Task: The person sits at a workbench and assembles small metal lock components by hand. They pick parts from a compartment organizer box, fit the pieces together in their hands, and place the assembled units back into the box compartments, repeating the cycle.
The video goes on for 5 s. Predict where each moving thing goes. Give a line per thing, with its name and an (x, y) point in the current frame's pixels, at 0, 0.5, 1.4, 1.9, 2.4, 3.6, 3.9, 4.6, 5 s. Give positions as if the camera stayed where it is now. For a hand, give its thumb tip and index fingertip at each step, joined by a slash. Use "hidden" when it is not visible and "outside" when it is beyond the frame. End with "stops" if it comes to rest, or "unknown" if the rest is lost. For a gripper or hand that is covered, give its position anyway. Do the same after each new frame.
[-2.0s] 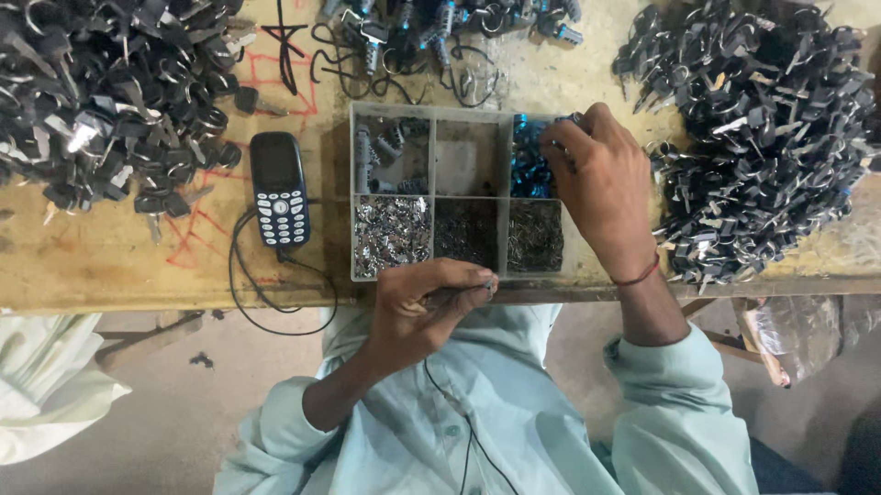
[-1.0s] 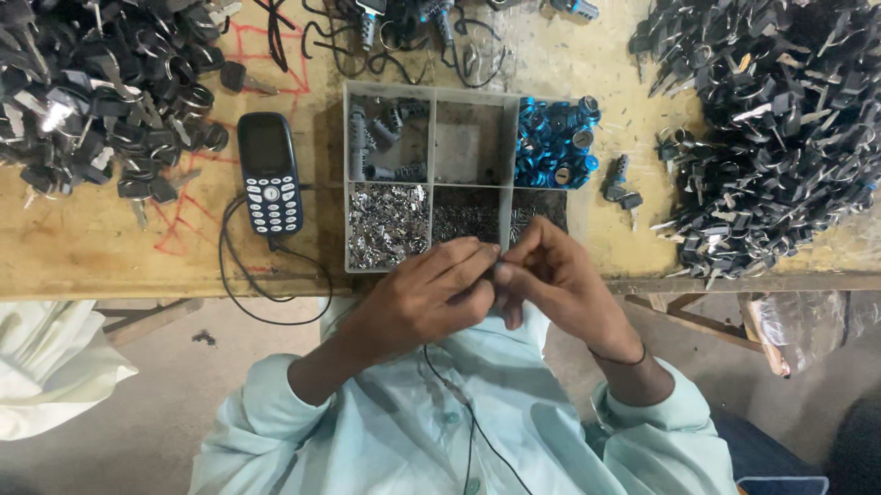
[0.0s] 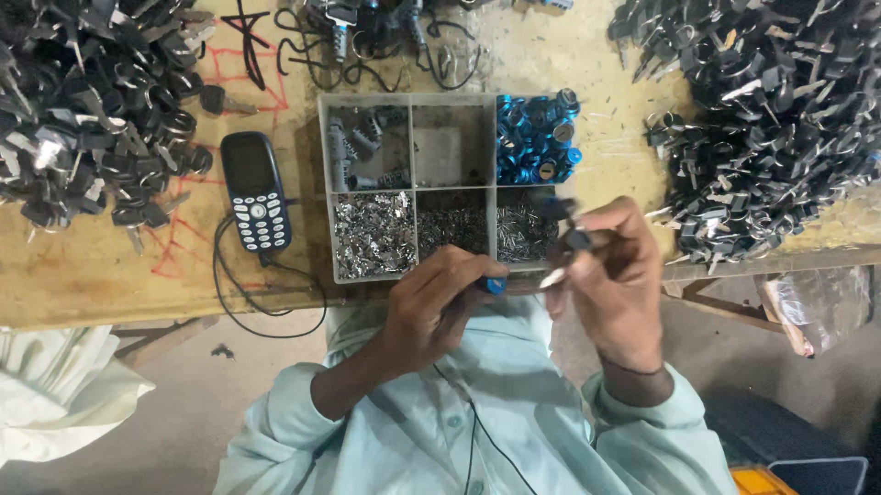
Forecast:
black key pair with grey and blue lock cylinder: (569, 238) (551, 260) hidden hidden hidden hidden hidden hidden hidden
grey lock cylinder with blue cap: (490, 285) (463, 267) (460, 260) (456, 270) (487, 276) (617, 162) stops
pair of black-headed keys on a ring: hidden hidden (652, 146) (615, 180) (510, 273) (628, 199) stops
left hand: (478, 289)/(497, 270) (458, 277)/(465, 253) (457, 269)/(463, 246) (459, 272)/(467, 251) (471, 285)/(492, 255) (395, 266)/(388, 250) (378, 253)/(367, 250) (425, 267)/(434, 246) (456, 262)/(459, 242)
right hand: (583, 258)/(588, 232) (565, 270)/(557, 245) (657, 162)/(671, 151) (609, 176)/(627, 155) (524, 275)/(521, 245) (635, 217)/(656, 176) (471, 282)/(463, 235) (464, 245)/(470, 236) (480, 253)/(464, 257)

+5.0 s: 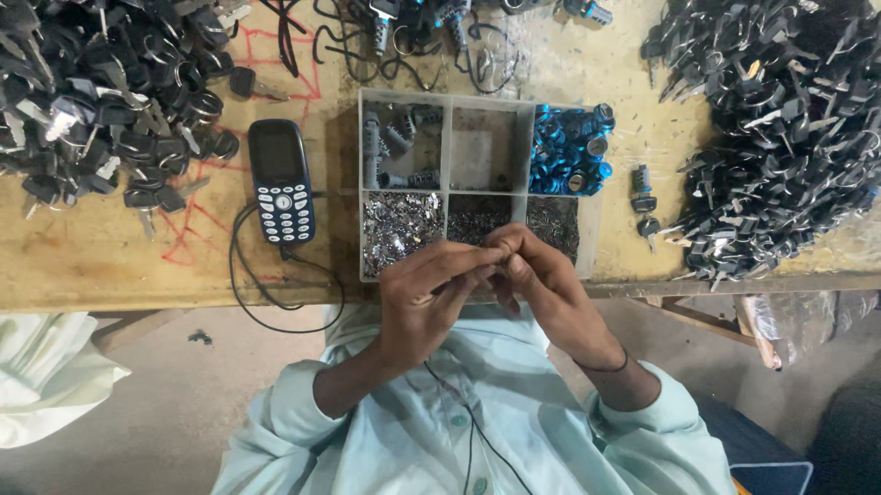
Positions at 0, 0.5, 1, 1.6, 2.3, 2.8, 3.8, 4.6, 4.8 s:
tiny silver metal lock piece: hidden hidden (492, 257) (488, 255) (484, 257) (489, 297) (494, 277) (507, 275) (508, 274)
left hand: (487, 271)/(494, 251) (479, 271)/(485, 259) (473, 261)/(481, 250) (479, 260)/(482, 240) (471, 261)/(473, 237) (475, 308)/(478, 299) (486, 282)/(489, 274) (496, 276)/(503, 267) (494, 276)/(502, 269)
right hand: (511, 263)/(490, 265) (512, 255)/(509, 249) (506, 257)/(496, 260) (499, 251)/(477, 253) (490, 263)/(490, 250) (497, 301)/(512, 267) (558, 257)/(561, 246) (513, 279)/(530, 271) (512, 280)/(526, 268)

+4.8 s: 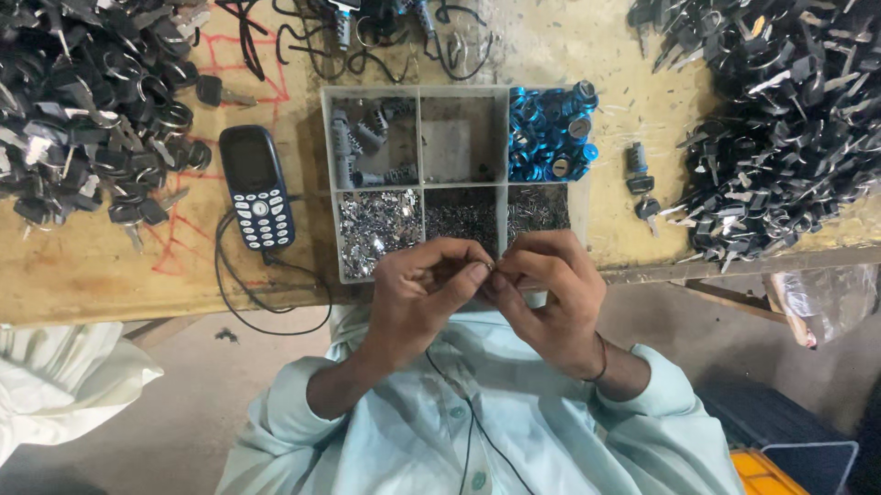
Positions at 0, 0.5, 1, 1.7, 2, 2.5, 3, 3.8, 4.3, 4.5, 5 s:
grey lock cylinder: hidden hidden hidden hidden hidden hidden hidden (452, 239) (453, 265) (449, 265) (455, 275)
tiny silver metal lock piece: (491, 267) hidden hidden (412, 293) (408, 293) (396, 291) (390, 288) (384, 269) (393, 273) (397, 277) hidden
left hand: (477, 270)/(486, 262) (469, 280)/(472, 271) (415, 294)/(423, 284) (407, 294)/(411, 288) (403, 295)/(409, 288) (394, 293)/(403, 286) (391, 285)/(398, 283) (380, 273)/(389, 266) (390, 276)/(395, 271) (392, 279)/(400, 274) (405, 271)/(406, 265)
right hand: (497, 273)/(508, 260) (485, 285)/(490, 266) (457, 317)/(454, 302) (444, 191)/(447, 184) (381, 178)/(389, 172) (361, 187)/(364, 177) (348, 165)/(341, 124) (458, 259)/(447, 221) (461, 283)/(458, 253) (473, 298)/(461, 250) (489, 290)/(463, 261)

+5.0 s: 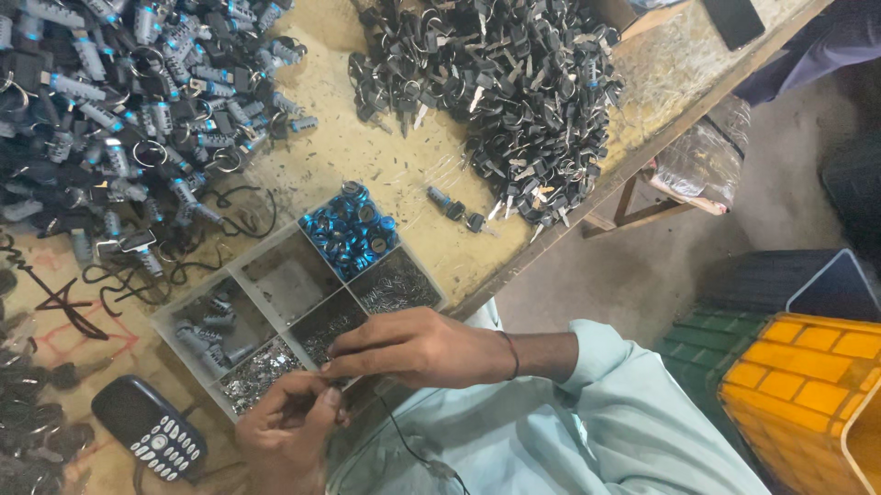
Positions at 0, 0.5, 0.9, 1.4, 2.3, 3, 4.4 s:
grey lock cylinder: (339, 381) (338, 379) hidden hidden (381, 339) (385, 345) hidden
tiny silver metal lock piece: hidden hidden hidden hidden hidden (318, 363) (369, 327)
left hand: (332, 395)/(331, 390) (333, 388)/(323, 381) (322, 399)/(316, 397) (333, 400)/(328, 393) (313, 338)/(339, 326) (240, 346)/(304, 288) (354, 337)/(364, 324)
right hand: (384, 370)/(331, 368) (387, 382)/(333, 363) (380, 378)/(333, 368) (387, 389)/(343, 371) (393, 334)/(364, 323) (378, 356)/(360, 328) (382, 318)/(375, 311)

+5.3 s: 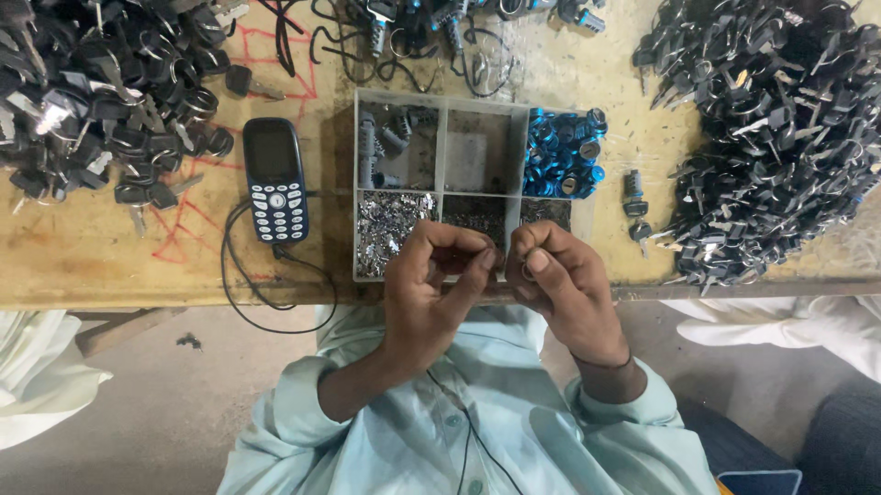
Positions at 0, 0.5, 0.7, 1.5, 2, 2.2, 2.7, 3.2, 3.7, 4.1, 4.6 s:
grey lock cylinder: (530, 269) hidden hidden hidden hidden hidden (510, 266) (535, 266) (508, 277) (499, 281) (483, 276)
tiny silver metal lock piece: (494, 250) (504, 261) (507, 261) (492, 257) (498, 262) (500, 265) (498, 271) (500, 278) (498, 277) hidden hidden
left hand: (485, 254)/(474, 236) (494, 261)/(495, 246) (496, 266)/(497, 251) (479, 259)/(489, 250) (488, 265)/(495, 255) (491, 268)/(495, 263) (490, 277)/(497, 271) (492, 283)/(496, 283) (495, 281)/(486, 278) (491, 285)/(477, 285) (487, 281)/(488, 262)
right hand: (535, 253)/(518, 255) (520, 256)/(506, 258) (517, 258)/(501, 261) (505, 265)/(512, 254) (511, 267)/(512, 258) (506, 265)/(509, 263) (508, 272)/(511, 251) (534, 279)/(538, 245) (520, 274)/(510, 257) (524, 281)/(512, 266) (529, 271)/(523, 258)

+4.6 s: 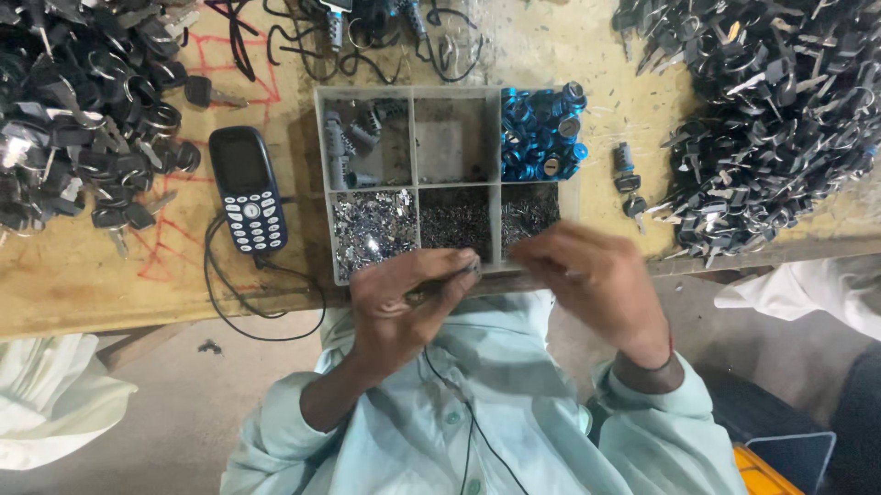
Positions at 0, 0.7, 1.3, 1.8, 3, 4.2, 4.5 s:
grey lock cylinder with blue cap: (624, 158) (624, 158) (624, 158) (629, 160) (520, 236) (470, 209) (539, 235)
pair of black-headed keys on a ring: (632, 195) (632, 195) (632, 195) (624, 189) (532, 260) (504, 248) (513, 259)
grey lock cylinder: (465, 268) (508, 263) (493, 279) (486, 276) (510, 276) (492, 278) hidden
shiny blue lock cap: hidden (530, 268) (511, 274) (491, 280) hidden hidden hidden
left hand: (470, 273)/(469, 253) (485, 291)/(494, 277) (492, 296)/(500, 268) (489, 278)/(491, 262) (494, 302)/(510, 262) (488, 292)/(490, 256) (496, 301)/(501, 268)
right hand: (515, 259)/(507, 246) (546, 269)/(540, 258) (496, 279)/(509, 253) (623, 206)/(656, 190) (534, 273)/(561, 262) (507, 299)/(529, 254) (526, 272)/(529, 268)

